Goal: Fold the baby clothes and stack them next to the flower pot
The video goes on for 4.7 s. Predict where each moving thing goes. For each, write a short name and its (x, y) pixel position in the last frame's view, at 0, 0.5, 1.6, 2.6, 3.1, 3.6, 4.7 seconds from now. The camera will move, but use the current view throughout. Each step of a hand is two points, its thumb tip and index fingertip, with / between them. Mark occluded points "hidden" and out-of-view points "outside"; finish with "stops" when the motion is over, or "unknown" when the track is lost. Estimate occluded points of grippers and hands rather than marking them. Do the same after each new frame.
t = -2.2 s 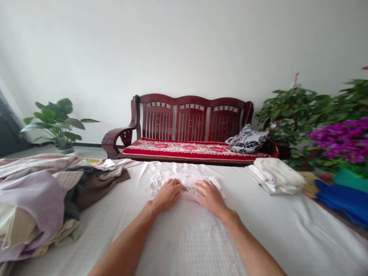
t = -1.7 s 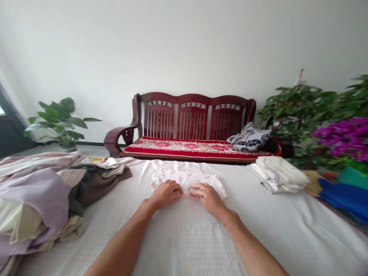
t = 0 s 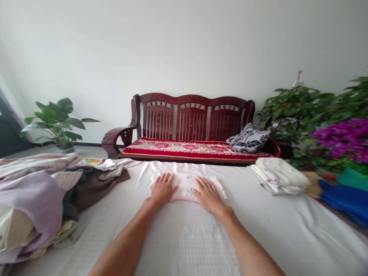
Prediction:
pale pink printed baby top: (186, 186) (185, 186) (184, 186) (187, 182) (190, 180) (184, 200) (181, 200)
left hand: (176, 185)/(174, 175) (162, 185)/(157, 177) (149, 185)/(147, 180) (150, 188)/(154, 188) (149, 168)/(150, 167) (147, 173)/(150, 173) (157, 188)/(150, 180)
right hand: (194, 189)/(194, 179) (209, 188)/(211, 179) (221, 189)/(224, 189) (222, 191)/(218, 188) (228, 169)/(227, 165) (222, 186)/(221, 180) (205, 192)/(206, 183)

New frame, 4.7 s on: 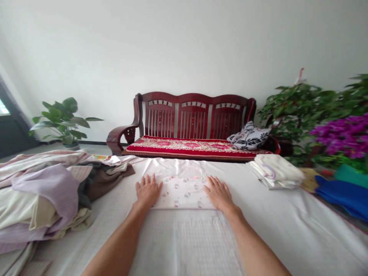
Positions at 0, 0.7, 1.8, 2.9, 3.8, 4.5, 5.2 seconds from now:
pale pink printed baby top: (183, 193) (181, 194) (181, 189) (199, 190) (209, 191) (199, 190) (176, 191)
left hand: (161, 182)/(154, 175) (153, 181)/(148, 179) (162, 174)/(154, 161) (186, 178)/(187, 170) (209, 196)/(205, 183) (191, 183)/(183, 174) (165, 185)/(160, 174)
right hand: (205, 186)/(207, 178) (187, 195)/(187, 183) (182, 194)/(183, 181) (204, 187)/(199, 177) unknown

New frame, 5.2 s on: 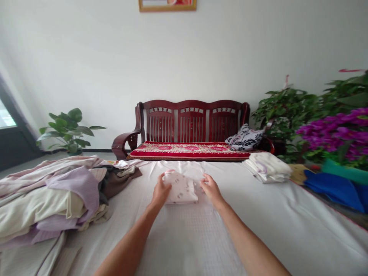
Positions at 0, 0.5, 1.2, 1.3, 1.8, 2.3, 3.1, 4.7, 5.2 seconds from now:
left hand: (171, 184)/(165, 174) (186, 203)/(188, 189) (184, 197)/(188, 189) (183, 196)/(187, 188) (183, 193)/(186, 185) (187, 198)/(191, 188) (185, 193)/(186, 185) (171, 182)/(167, 177) (175, 182)/(174, 178)
right hand: (201, 183)/(201, 175) (201, 201)/(196, 200) (195, 200)/(194, 200) (196, 200)/(195, 200) (199, 201)/(190, 195) (198, 202)/(190, 199) (199, 199)/(192, 201) (200, 199)/(194, 201) (195, 195)/(194, 195)

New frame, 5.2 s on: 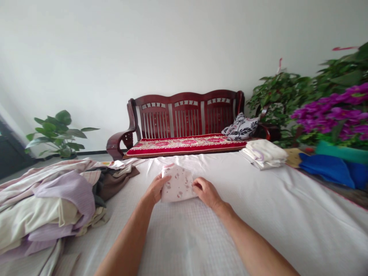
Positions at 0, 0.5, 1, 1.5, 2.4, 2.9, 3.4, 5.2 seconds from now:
pale pink printed baby top: (178, 184) (185, 185) (186, 186) (195, 178) (188, 182) (198, 187) (269, 118) hidden
left hand: (172, 177)/(172, 173) (178, 177)/(179, 168) (178, 178)/(177, 171) (177, 176)/(176, 170) (179, 174)/(186, 173) (185, 179)/(187, 176) (182, 179)/(185, 176) (180, 178)/(179, 177)
right hand: (194, 187)/(193, 187) (196, 180)/(193, 175) (196, 180)/(193, 176) (205, 174)/(202, 170) (199, 170)/(199, 161) (206, 186)/(201, 180) (271, 127)/(272, 124) unknown

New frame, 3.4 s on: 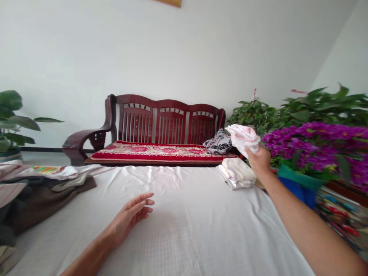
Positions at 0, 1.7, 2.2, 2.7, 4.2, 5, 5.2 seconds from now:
pale pink printed baby top: (244, 139) hidden (242, 172) stops
left hand: (146, 200)/(152, 195) (144, 198)/(145, 195) (140, 206)/(146, 201) (145, 215)/(152, 203) (109, 216)/(111, 203) (72, 210)/(86, 192) (14, 189)/(32, 171)

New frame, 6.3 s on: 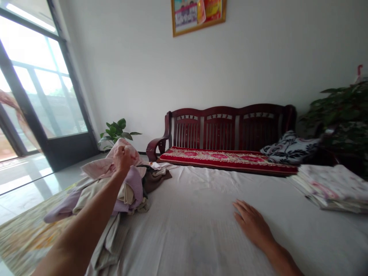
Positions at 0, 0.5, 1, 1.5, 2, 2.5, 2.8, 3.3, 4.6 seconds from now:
pink striped baby pants: (117, 157) (165, 174) (187, 203) (198, 214) (195, 213) (210, 210) (211, 206) (230, 203) (256, 213)
left hand: (126, 149)/(128, 152) (182, 176)/(182, 180) (236, 221)/(240, 223) (204, 192)/(207, 190) (178, 190)/(179, 191) (215, 194)/(215, 199) (230, 218)/(232, 226) (216, 209)/(221, 201) (208, 207)/(207, 197)
right hand: (236, 212)/(232, 203) (236, 213)/(232, 204) (239, 207)/(232, 203) (231, 216)/(226, 207) (226, 219)/(222, 215) (234, 210)/(232, 194) (229, 213)/(227, 194) (261, 195)/(258, 187) (307, 201)/(289, 192)

